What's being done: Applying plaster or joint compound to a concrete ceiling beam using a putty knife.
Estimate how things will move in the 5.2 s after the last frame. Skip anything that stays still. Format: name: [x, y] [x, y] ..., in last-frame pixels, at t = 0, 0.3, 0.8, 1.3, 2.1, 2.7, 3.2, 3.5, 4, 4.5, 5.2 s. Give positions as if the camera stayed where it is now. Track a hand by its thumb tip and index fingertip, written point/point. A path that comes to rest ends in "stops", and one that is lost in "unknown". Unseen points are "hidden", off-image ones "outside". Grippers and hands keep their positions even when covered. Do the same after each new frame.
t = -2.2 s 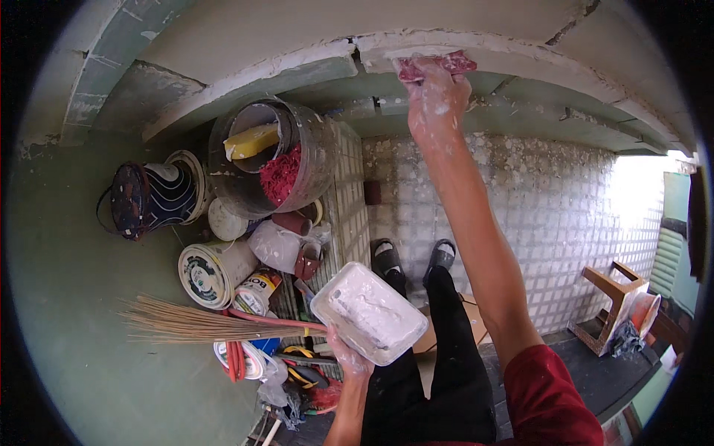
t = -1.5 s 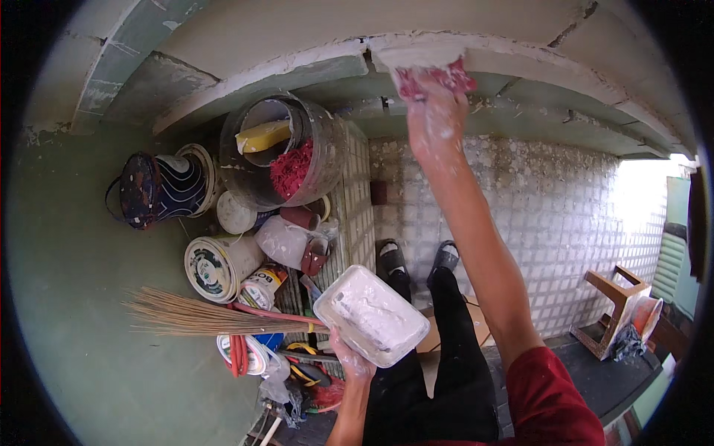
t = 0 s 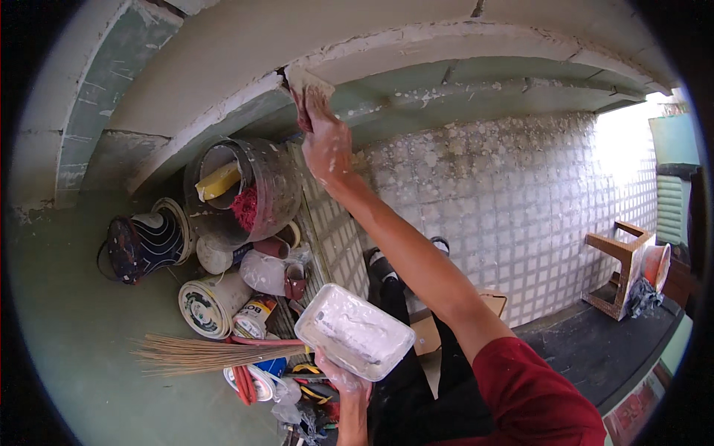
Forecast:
red-handled putty knife: [308, 95] [457, 72] [330, 91] [316, 82] [301, 102] [502, 76] [405, 67] [512, 70] [404, 69] [488, 93] [524, 56]
white plastic tray of plaster: [355, 332] [356, 334] [347, 335] [342, 342] [338, 344] [362, 331] [373, 323] [377, 323] [367, 326] [365, 323] [390, 309]
left hand: [312, 351]/[326, 326] [311, 353]/[325, 329] [304, 354]/[318, 328] [299, 359]/[314, 335] [295, 365]/[310, 340] [318, 348]/[329, 321] [325, 344]/[335, 317] [331, 341]/[342, 313] [322, 344]/[332, 316] [318, 341]/[333, 312] [349, 325]/[351, 299]
right hand: [315, 122]/[315, 89] [444, 86]/[449, 64] [340, 111]/[333, 81] [321, 101]/[322, 73] [314, 122]/[306, 96] [492, 88]/[507, 66] [403, 80]/[415, 59] [505, 81]/[509, 64] [402, 97]/[405, 65] [478, 105]/[485, 89] [510, 59]/[531, 46]

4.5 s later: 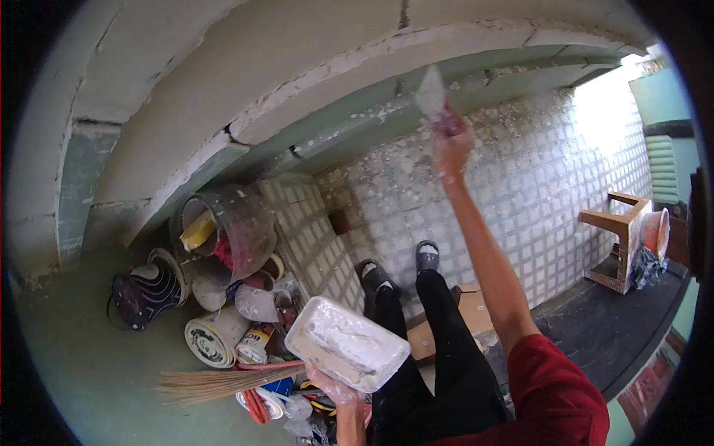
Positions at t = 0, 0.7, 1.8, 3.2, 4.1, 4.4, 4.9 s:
red-handled putty knife: [437, 103] [472, 52] [467, 58] [403, 85] [404, 119] [501, 185] [568, 362]
white plastic tray of plaster: [347, 343] [367, 329] [375, 323] [370, 333] [374, 338] [380, 337] [416, 380]
left hand: [304, 363]/[318, 335] [326, 349]/[331, 323] [334, 342]/[341, 314] [328, 354]/[335, 328] [334, 360]/[337, 330] [330, 359]/[343, 328] [333, 397]/[374, 345]
right hand: [428, 117]/[434, 98] [457, 59]/[477, 39] [470, 75]/[470, 50] [400, 98]/[408, 74] [407, 136]/[408, 111] [516, 200]/[505, 176] [584, 385]/[587, 324]

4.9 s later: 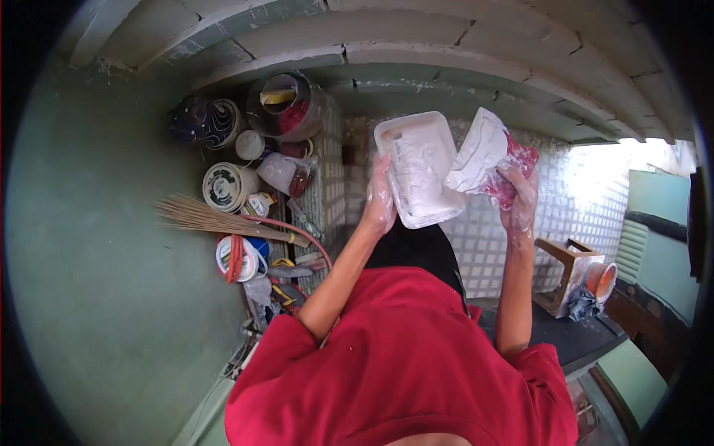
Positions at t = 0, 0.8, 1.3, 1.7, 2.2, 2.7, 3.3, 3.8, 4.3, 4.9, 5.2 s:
red-handled putty knife: [491, 159] [540, 139] [521, 82] [484, 77] [513, 82] [503, 89] [461, 70] [488, 78] [516, 85] [518, 112] [553, 157]
white plastic tray of plaster: [419, 169] [439, 196] [442, 223] [437, 229] [427, 231] [423, 228] [417, 234] [418, 235] [419, 236] [423, 225] [453, 200]
left hand: [381, 158]/[402, 151] [413, 197]/[417, 185] [426, 220]/[424, 213] [422, 227]/[414, 220] [408, 229]/[402, 221] [402, 225]/[402, 219] [397, 232]/[396, 224] unknown
right hand: [500, 172]/[498, 147] [545, 146]/[541, 135] [512, 92]/[519, 83] [479, 78]/[489, 72] [507, 90]/[515, 79] [497, 93]/[504, 82] [466, 82]/[469, 69] [486, 86]/[491, 74] [513, 92]/[520, 81] [523, 118]/[519, 110] [564, 162]/[559, 158]

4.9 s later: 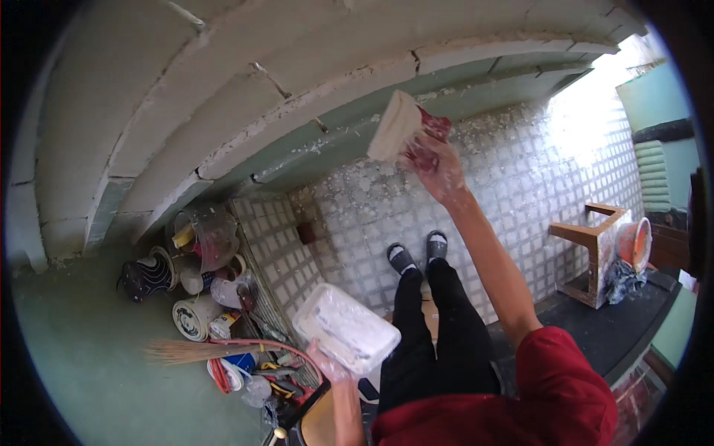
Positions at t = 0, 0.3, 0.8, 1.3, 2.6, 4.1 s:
red-handled putty knife: [408, 134] [490, 179] [467, 87] [454, 64] [430, 73] [415, 72]
white plastic tray of plaster: [346, 329] [346, 313] [382, 316] [429, 318] [413, 320] [412, 323]
left hand: [309, 341]/[319, 320] [303, 327]/[318, 294] [349, 332]/[354, 304] [402, 333]/[399, 309] [383, 335]/[386, 314] [382, 339]/[384, 317]
right hand: [419, 140]/[412, 128] [512, 177]/[500, 174] [472, 84]/[466, 86] [454, 62]/[444, 70] [434, 90]/[433, 67] [429, 97]/[424, 72]

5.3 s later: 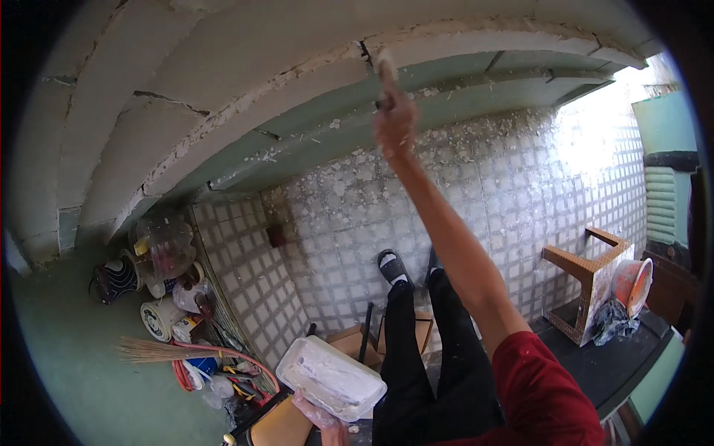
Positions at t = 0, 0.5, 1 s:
red-handled putty knife: [386, 74] [483, 51] [491, 62]
right hand: [389, 91]/[387, 63] [472, 76]/[474, 50] [476, 78]/[483, 52]

